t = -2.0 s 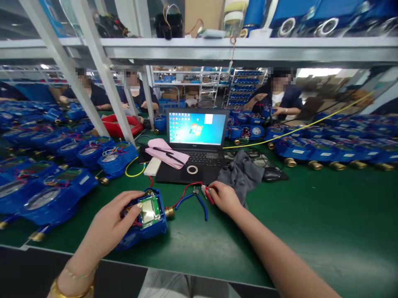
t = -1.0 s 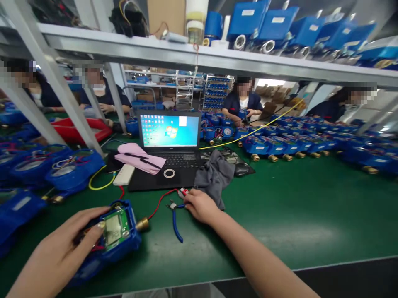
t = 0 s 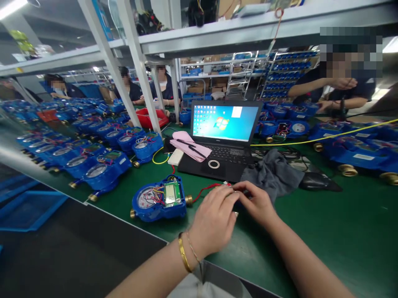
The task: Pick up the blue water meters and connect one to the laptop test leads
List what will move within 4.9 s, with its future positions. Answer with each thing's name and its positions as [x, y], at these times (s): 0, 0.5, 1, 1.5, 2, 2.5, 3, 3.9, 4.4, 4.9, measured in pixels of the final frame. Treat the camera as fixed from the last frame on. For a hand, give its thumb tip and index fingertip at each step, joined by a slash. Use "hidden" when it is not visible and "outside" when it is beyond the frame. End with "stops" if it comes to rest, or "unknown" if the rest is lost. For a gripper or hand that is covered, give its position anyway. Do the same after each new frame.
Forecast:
small red and white tube: [229, 184] [230, 184] [230, 184] [230, 184] [229, 184] [247, 174] [249, 184] stops
grey connector on red test lead: [227, 189] [230, 194] [227, 198] [223, 195] [223, 186] [238, 169] [233, 173] [235, 177] [236, 176] [233, 178]
left hand: [233, 212]/[240, 195] [225, 204]/[230, 187] [231, 207]/[231, 193] [226, 195]/[220, 190] [223, 183]/[228, 188] [235, 170]/[235, 174] [231, 174]/[231, 172] [231, 177]/[236, 176] [231, 177]/[236, 176] [228, 179]/[234, 177]
right hand: [235, 191]/[231, 189] [236, 207]/[227, 198] [236, 201]/[226, 204] [232, 202]/[222, 207] [232, 189]/[232, 187] [249, 177]/[244, 173] [241, 182]/[247, 186] [243, 183]/[247, 186] [243, 183]/[246, 186] [250, 187]/[251, 189]

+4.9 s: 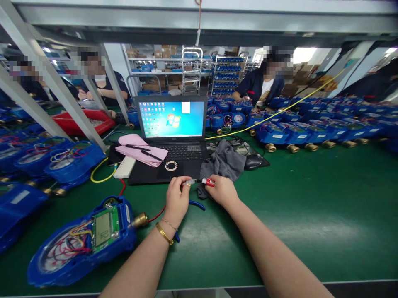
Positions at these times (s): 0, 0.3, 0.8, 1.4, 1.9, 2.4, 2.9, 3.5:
small red and white tube: [209, 182] [213, 176] [205, 180] [209, 178] [209, 176] [203, 178] [195, 189] [183, 204]
grey connector on red test lead: [189, 182] [192, 184] [194, 185] [197, 188] [197, 187] [193, 180] [193, 189] [189, 200]
left hand: [186, 184]/[191, 181] [189, 186]/[193, 183] [190, 187]/[193, 184] [195, 189]/[197, 187] [194, 188]/[197, 186] [187, 185]/[191, 181] [190, 189]/[195, 184] [132, 252]/[125, 229]
right hand: [208, 185]/[210, 187] [207, 179]/[211, 184] [199, 183]/[201, 184] [201, 180]/[205, 185] [201, 177]/[202, 182] [203, 180]/[203, 173] unknown

